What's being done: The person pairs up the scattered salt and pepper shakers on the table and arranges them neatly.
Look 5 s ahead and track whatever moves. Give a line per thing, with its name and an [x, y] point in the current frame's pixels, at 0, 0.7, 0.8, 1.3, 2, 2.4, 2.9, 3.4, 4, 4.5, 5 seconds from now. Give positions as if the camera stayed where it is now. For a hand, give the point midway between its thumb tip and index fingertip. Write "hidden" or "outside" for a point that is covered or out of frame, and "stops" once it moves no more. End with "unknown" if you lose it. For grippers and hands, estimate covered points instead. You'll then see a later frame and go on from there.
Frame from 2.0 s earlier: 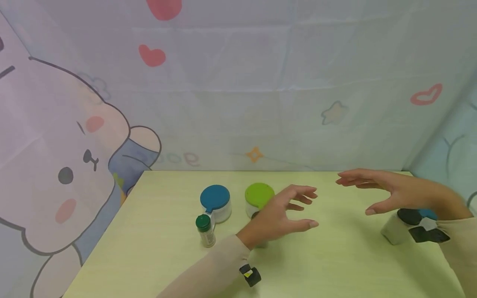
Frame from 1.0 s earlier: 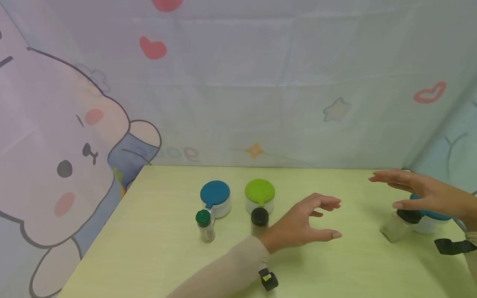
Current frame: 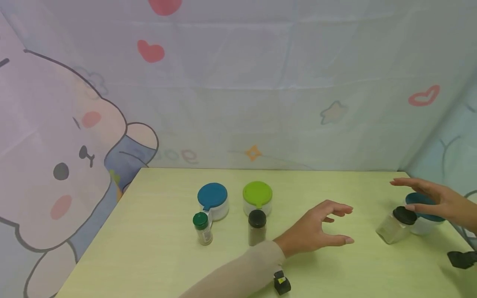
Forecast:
left hand: [343, 220] [351, 221] [353, 222] [360, 222] [368, 220] [373, 218] [381, 217] [385, 214] [390, 215] [393, 214] [395, 212]
right hand: [386, 190] [394, 191] [395, 191] [403, 196] [405, 198] stops

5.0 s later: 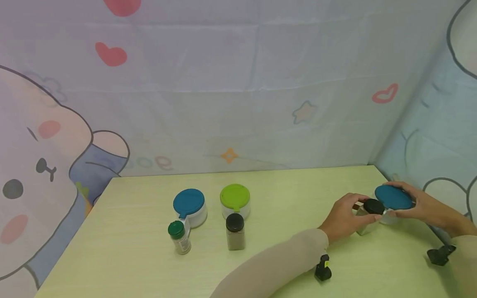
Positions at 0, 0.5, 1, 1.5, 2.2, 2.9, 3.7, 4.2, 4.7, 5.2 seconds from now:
white seasoning pot with blue lid: [392, 203] [392, 203] [392, 203] [392, 203] [392, 203] [392, 203] [393, 203] [394, 203] [391, 200] [382, 199]
black-capped shaker with pale powder: [368, 217] [368, 216] [368, 216] [367, 216] [368, 216] [368, 217] [368, 216] [368, 217] [365, 217] [354, 215]

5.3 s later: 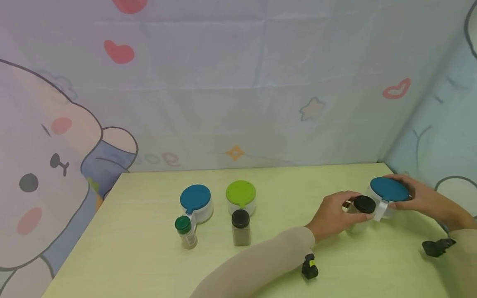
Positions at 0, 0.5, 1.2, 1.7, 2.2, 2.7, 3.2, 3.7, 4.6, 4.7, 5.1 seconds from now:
white seasoning pot with blue lid: [388, 196] [374, 191] [349, 186] [339, 187] [330, 187] [320, 188] [309, 189] [300, 191] [291, 194] stops
black-capped shaker with pale powder: [359, 214] [350, 215] [338, 216] [326, 217] [318, 220] [308, 221] [300, 224] [297, 227] stops
left hand: [359, 204] [351, 205] [339, 205] [327, 206] [319, 208] [309, 210] [301, 213] [297, 215] stops
right hand: [375, 186] [362, 182] [340, 179] [329, 179] [321, 181] [312, 181] [301, 183] [292, 185] [285, 188] stops

